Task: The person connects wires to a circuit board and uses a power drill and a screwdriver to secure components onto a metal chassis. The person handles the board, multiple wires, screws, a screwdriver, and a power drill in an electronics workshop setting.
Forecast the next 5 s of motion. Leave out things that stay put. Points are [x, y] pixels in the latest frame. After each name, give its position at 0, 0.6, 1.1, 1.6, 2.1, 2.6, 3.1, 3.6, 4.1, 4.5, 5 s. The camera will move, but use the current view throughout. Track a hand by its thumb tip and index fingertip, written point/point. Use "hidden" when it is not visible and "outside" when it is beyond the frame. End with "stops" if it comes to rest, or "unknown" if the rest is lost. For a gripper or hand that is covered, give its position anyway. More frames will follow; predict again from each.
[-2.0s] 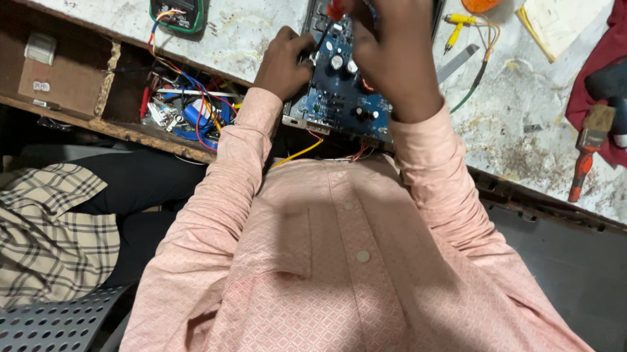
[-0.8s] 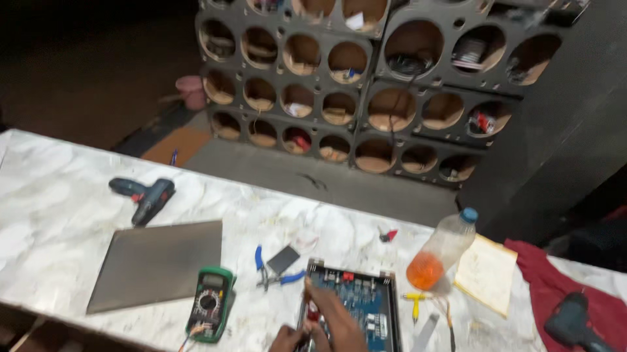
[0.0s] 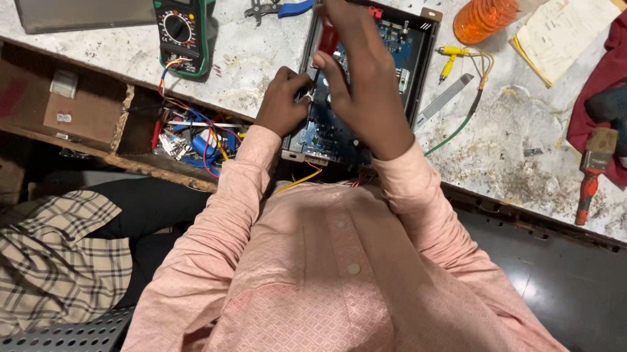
red-handled screwdriver: [325, 47] [325, 61] [325, 71] [550, 148] [501, 136] [454, 124] [475, 148] [479, 149] [448, 144] [408, 133] [407, 120]
small metal transistor clamp: hidden hidden hidden hidden hidden [411, 131] [381, 115] [378, 102] [363, 107] [338, 121] [335, 106]
left hand: [306, 101]/[311, 84] [306, 105]/[309, 89] [308, 103]/[304, 88] [307, 114]/[300, 97] [331, 103]/[327, 93] [414, 156]/[411, 118] [388, 123]/[381, 109] [380, 112]/[378, 97] [364, 118]/[364, 96] [345, 136]/[347, 105] [343, 124]/[340, 92]
right hand: [319, 55]/[335, 4] [295, 79]/[308, 74] [310, 47]/[312, 65] [534, 126]/[540, 130] [492, 162]/[498, 174] [418, 121]/[425, 118] [515, 126]/[501, 114] [550, 196]/[568, 171] [540, 171]/[524, 154] [506, 129]/[478, 128] [491, 120]/[469, 118]

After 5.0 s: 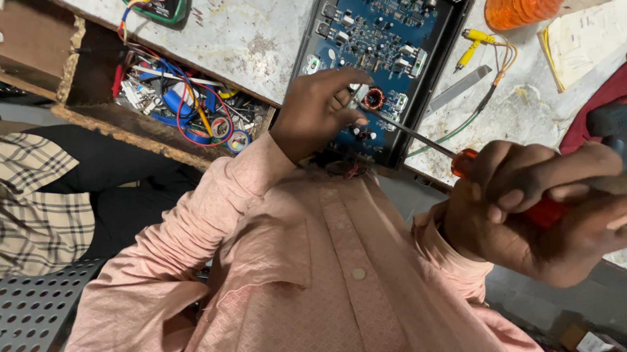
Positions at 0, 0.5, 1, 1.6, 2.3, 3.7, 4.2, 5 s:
red-handled screwdriver: [465, 163] [469, 170] [461, 168] [467, 152] [429, 67] outside [372, 23] [388, 31]
small metal transistor clamp: [359, 96] [354, 75] [353, 72] [356, 82] [341, 38] [336, 22] [343, 12] [339, 16]
left hand: [366, 122]/[369, 78] [366, 103]/[361, 61] [361, 98]/[359, 59] [359, 107]/[361, 61] [345, 60]/[344, 25] [329, 40]/outside [336, 32]/outside [338, 38]/outside
right hand: [598, 211]/[563, 196] [566, 237]/[608, 211] [575, 251]/[591, 221] [608, 207]/[560, 175] [542, 43]/[525, 56] outside [385, 4]/outside [409, 19]/outside

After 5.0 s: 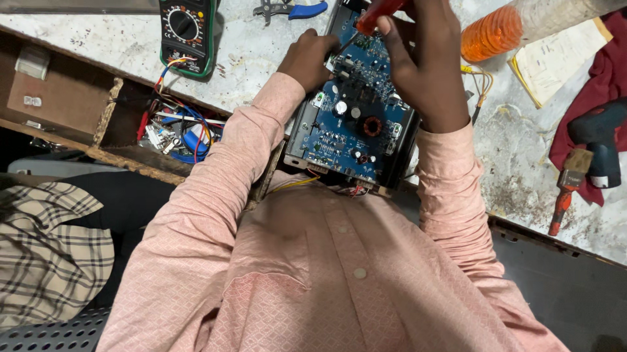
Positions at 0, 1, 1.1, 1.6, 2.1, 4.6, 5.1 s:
red-handled screwdriver: [366, 23] [364, 17] [367, 23] [369, 24] [368, 19] [359, 23] [391, 37]
right hand: [378, 16]/outside [381, 4]/outside outside outside outside [348, 7]/[343, 19] [433, 2]/[412, 17]

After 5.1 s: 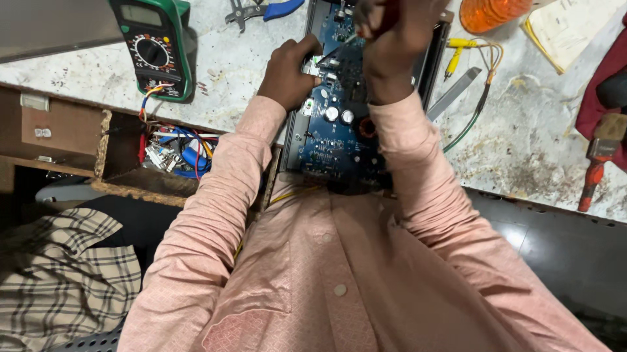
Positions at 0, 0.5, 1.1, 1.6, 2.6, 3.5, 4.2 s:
red-handled screwdriver: [367, 27] [357, 35] [360, 34] [359, 39] outside [591, 173] [453, 168]
small screw: hidden hidden hidden hidden hidden [444, 153] [384, 152]
left hand: [320, 78]/[317, 50] [319, 83]/[317, 56] [319, 77]/[318, 49] [307, 67]/[296, 52] [458, 129]/[463, 126] [431, 156]/[439, 149] [387, 176]/[385, 149]
right hand: outside/[389, 1] [390, 5]/[363, 5] [403, 8]/[382, 34] [311, 32]/[335, 41] outside outside [503, 185]/[516, 179]

